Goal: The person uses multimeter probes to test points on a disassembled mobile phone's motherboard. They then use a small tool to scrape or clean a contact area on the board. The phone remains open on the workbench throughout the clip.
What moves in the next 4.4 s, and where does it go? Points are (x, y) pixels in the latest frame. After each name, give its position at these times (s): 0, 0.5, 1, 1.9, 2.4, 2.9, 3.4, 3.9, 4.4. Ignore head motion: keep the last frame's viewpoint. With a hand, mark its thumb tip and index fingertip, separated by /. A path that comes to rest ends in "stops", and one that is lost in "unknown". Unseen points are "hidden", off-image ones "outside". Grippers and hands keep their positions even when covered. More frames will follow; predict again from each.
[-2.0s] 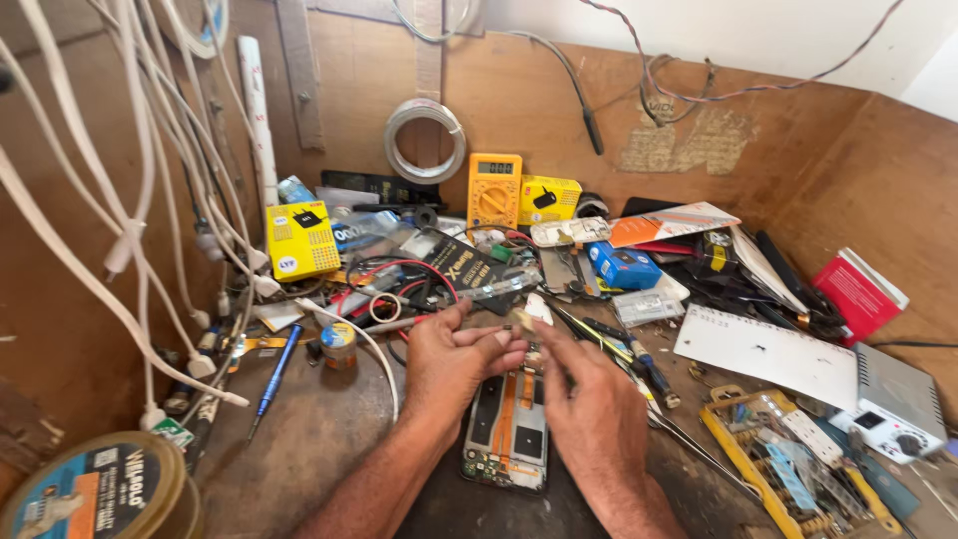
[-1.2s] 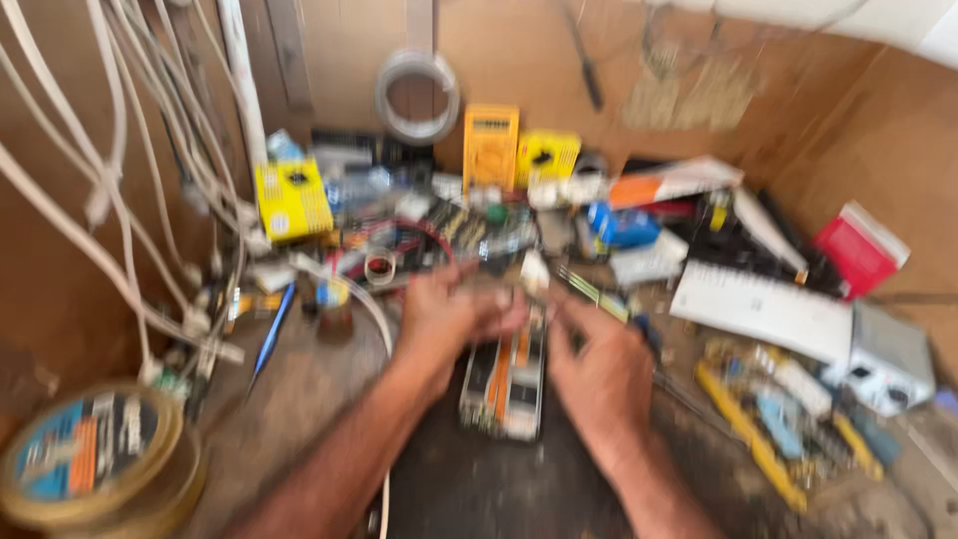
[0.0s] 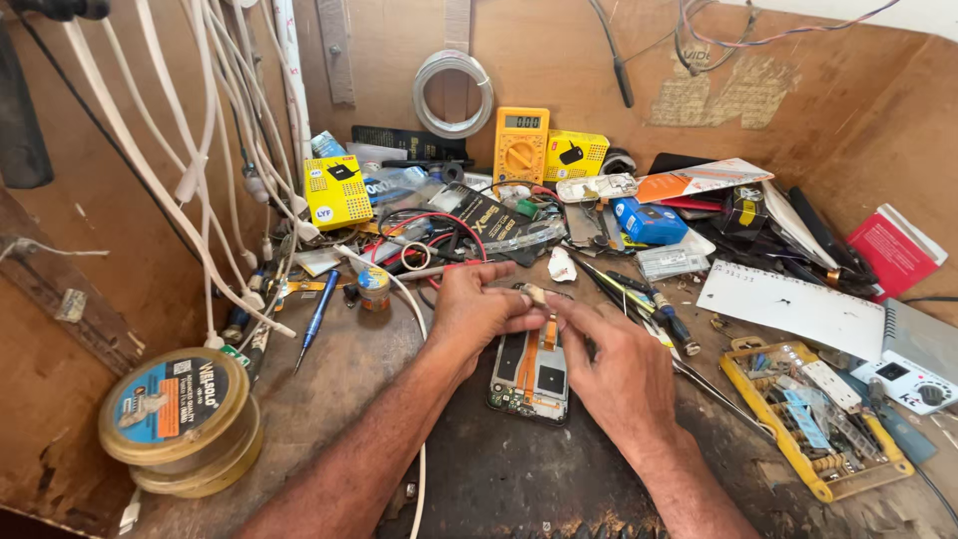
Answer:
opened smartphone with orange flex cables: (533, 364) (533, 364) (533, 364) (533, 364) (547, 348) (532, 333) (532, 325) stops
green and white toothbrush: (576, 329) (580, 321) (647, 326) (674, 358) stops
tiny phone component: (525, 296) (526, 292) (535, 288) (543, 276) (581, 283) (568, 294) (567, 298) hidden hidden
left hand: (526, 297)/(513, 263) (529, 295)/(520, 263) (527, 282)/(532, 266) (539, 272)/(535, 252) (588, 347)/(518, 245) (556, 362)/(515, 249) (550, 360)/(517, 253) (549, 358)/(518, 254) (540, 353)/(516, 256)
right hand: (569, 329)/(558, 300) (568, 323)/(560, 290) (629, 328)/(649, 304) (555, 284)/(550, 275) (589, 289)/(588, 287) (574, 294)/(577, 300) stops

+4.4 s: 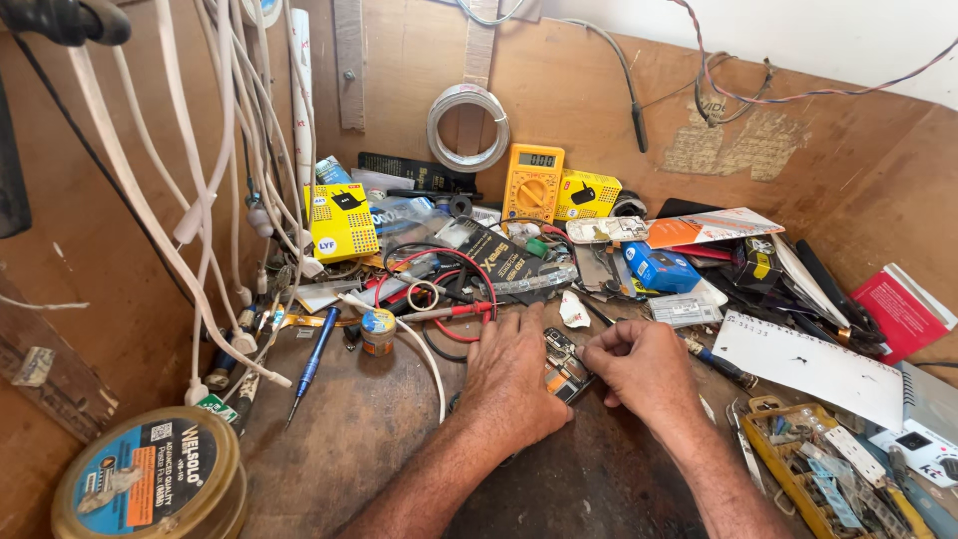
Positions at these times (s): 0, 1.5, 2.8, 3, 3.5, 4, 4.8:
opened smartphone with orange flex cables: (549, 382) (550, 383) (546, 400) (536, 403) (536, 413) stops
left hand: (553, 412)/(530, 304) (550, 403)/(529, 304) (586, 400)/(529, 334) (575, 353)/(533, 321) (543, 347)/(548, 331) (539, 346)/(543, 332) (537, 341)/(545, 332)
right hand: (589, 354)/(595, 355) (596, 378)/(585, 350) (599, 361)/(603, 347) (597, 360)/(597, 343) (597, 370)/(593, 342) (582, 380)/(569, 354) (593, 374)/(586, 345)

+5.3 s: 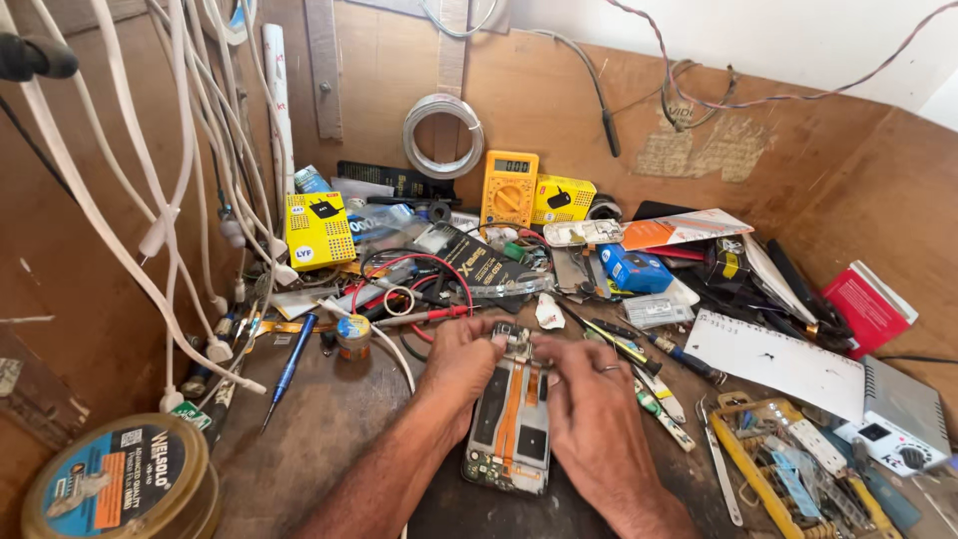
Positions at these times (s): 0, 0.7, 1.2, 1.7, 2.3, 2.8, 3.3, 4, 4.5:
green and white toothbrush: (656, 409) (656, 409) (656, 409) (656, 409) (656, 409) (656, 409) (656, 409) (663, 394) (663, 356)
left hand: (504, 338)/(518, 327) (502, 338)/(509, 328) (510, 345)/(522, 331) (511, 347)/(523, 326) (509, 347)/(518, 325) (512, 348)/(525, 329) (512, 349)/(527, 328) (526, 358)/(531, 355) (530, 362)/(532, 356)
right hand: (558, 380)/(543, 350) (557, 384)/(540, 346) (566, 378)/(551, 346) (564, 384)/(548, 350) (563, 386)/(543, 345) (563, 385)/(548, 350) (561, 381)/(553, 345) (644, 375)/(649, 362) (650, 358)/(660, 341)

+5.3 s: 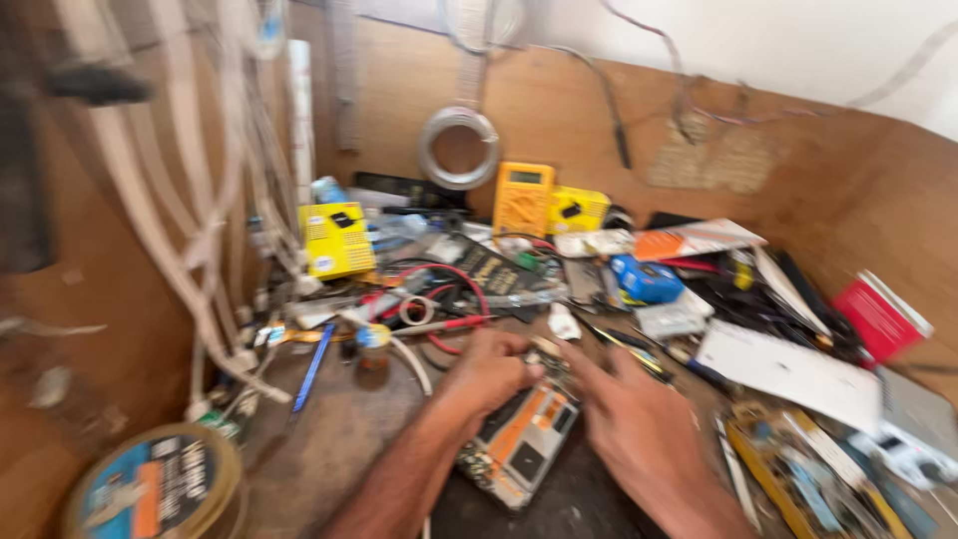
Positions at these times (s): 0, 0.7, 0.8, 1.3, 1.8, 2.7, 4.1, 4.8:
opened smartphone with orange flex cables: (524, 425) (521, 422) (519, 421) (527, 429) (517, 424) (524, 416) (530, 415) (524, 403)
green and white toothbrush: (602, 392) (646, 417) (634, 400) (630, 421) (602, 410) (586, 385) (670, 424) (666, 396)
left hand: (541, 372)/(549, 365) (531, 366)/(540, 356) (536, 367)/(548, 359) (526, 351)/(533, 347) (526, 354)/(540, 353) (528, 347)/(543, 347) (525, 345)/(538, 344) (520, 342)/(533, 338)
right hand: (589, 395)/(567, 344) (624, 427)/(607, 381) (620, 418)/(607, 370) (618, 437)/(586, 386) (600, 426)/(576, 378) (577, 389)/(558, 351) (653, 433)/(632, 395) (642, 400)/(638, 368)

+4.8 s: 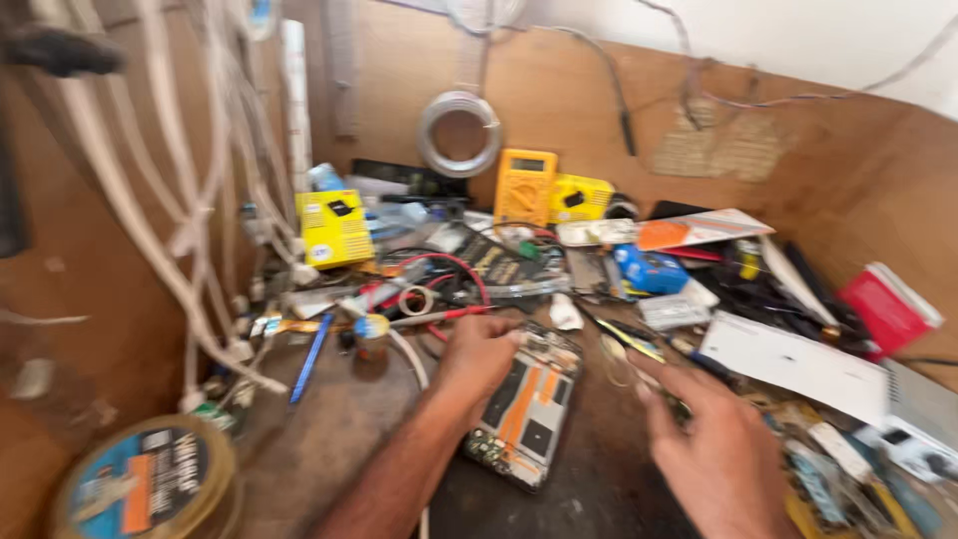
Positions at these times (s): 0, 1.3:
opened smartphone with orange flex cables: (524, 404) (551, 417)
left hand: (519, 343)/(532, 339) (485, 371)/(463, 371)
right hand: (642, 401)/(637, 369) (572, 476)/(586, 359)

